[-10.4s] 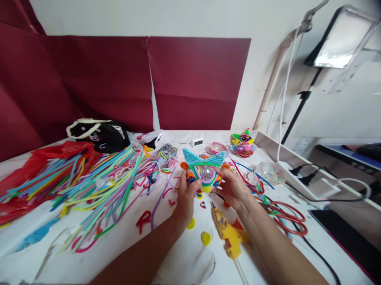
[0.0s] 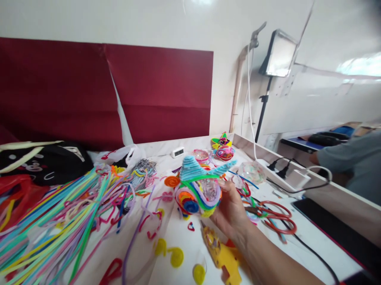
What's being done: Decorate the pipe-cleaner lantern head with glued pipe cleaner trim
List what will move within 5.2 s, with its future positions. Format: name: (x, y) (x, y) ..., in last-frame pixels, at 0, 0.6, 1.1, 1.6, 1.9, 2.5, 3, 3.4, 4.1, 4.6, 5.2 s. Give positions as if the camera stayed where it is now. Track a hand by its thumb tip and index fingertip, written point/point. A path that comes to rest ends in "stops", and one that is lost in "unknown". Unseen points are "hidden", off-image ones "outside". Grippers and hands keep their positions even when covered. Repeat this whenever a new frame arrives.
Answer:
colorful pipe-cleaner lantern head with blue ears: (200, 191) (202, 188) (202, 192) (206, 187) (208, 186) (220, 184) (221, 182) (206, 184) (209, 183) (203, 175) (193, 154)
right hand: (217, 183)/(207, 176) (217, 181)/(209, 173) (217, 183)/(211, 175) (222, 180)/(214, 170) (224, 177)/(217, 167) (233, 176)/(225, 166) (233, 173)/(225, 165) (217, 175)/(212, 168) (222, 176)/(217, 170) (218, 168)/(211, 163) (205, 147)/(197, 144)

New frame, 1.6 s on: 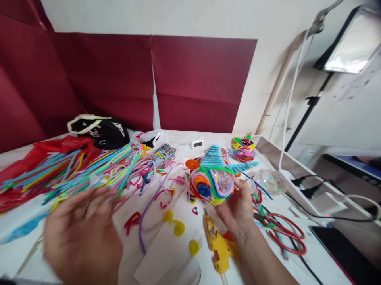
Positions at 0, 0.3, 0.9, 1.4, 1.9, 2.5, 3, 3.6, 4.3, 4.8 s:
colorful pipe-cleaner lantern head with blue ears: (215, 180) (217, 179) (229, 180) (231, 179) (215, 177) (219, 177) (215, 169) (210, 148) (204, 140) (202, 143)
right hand: (231, 177)/(226, 166) (234, 176)/(230, 165) (243, 176)/(239, 166) (245, 174)/(239, 164) (228, 172)/(225, 164) (232, 174)/(230, 167) (230, 165)/(225, 159) (222, 144)/(215, 139) (216, 137)/(209, 133) (215, 140)/(207, 136)

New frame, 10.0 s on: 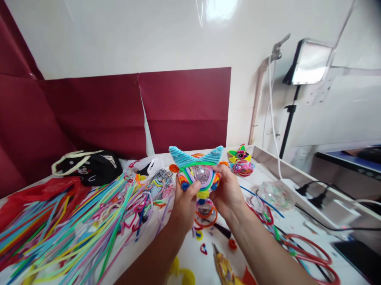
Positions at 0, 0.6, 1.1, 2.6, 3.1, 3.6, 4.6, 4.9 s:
colorful pipe-cleaner lantern head with blue ears: (198, 173) (201, 172) (204, 172) (199, 173) (197, 172) (194, 171) (190, 169) (190, 169)
left hand: (200, 180)/(187, 163) (195, 176)/(193, 166) (199, 177)/(196, 173) (201, 178)/(193, 169) (198, 178)/(192, 170) (194, 175)/(190, 167) (190, 174)/(183, 164) (191, 174)/(182, 165)
right hand: (210, 167)/(205, 162) (212, 166)/(205, 164) (213, 166)/(207, 166) (209, 168)/(201, 169) (207, 166)/(200, 169) (209, 164)/(200, 171) (209, 173)/(199, 161) (209, 173)/(199, 162)

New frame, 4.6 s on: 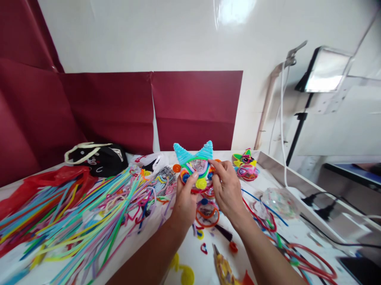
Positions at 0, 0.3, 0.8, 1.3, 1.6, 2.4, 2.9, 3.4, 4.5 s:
colorful pipe-cleaner lantern head with blue ears: (196, 168) (196, 168) (198, 168) (199, 164) (195, 163) (198, 155) (200, 151) (198, 151) (190, 161)
left hand: (197, 172)/(189, 162) (197, 173)/(189, 163) (199, 173)/(190, 164) (200, 174)/(194, 163) (195, 171)/(190, 161) (190, 170)/(188, 154) (188, 165)/(186, 154) (185, 165)/(188, 159) (191, 169)/(183, 158)
right hand: (215, 173)/(206, 161) (215, 173)/(206, 162) (217, 172)/(206, 162) (220, 169)/(212, 158) (217, 169)/(212, 157) (212, 165)/(215, 159) (212, 166)/(217, 157) (211, 168)/(215, 155) (205, 176)/(207, 165)

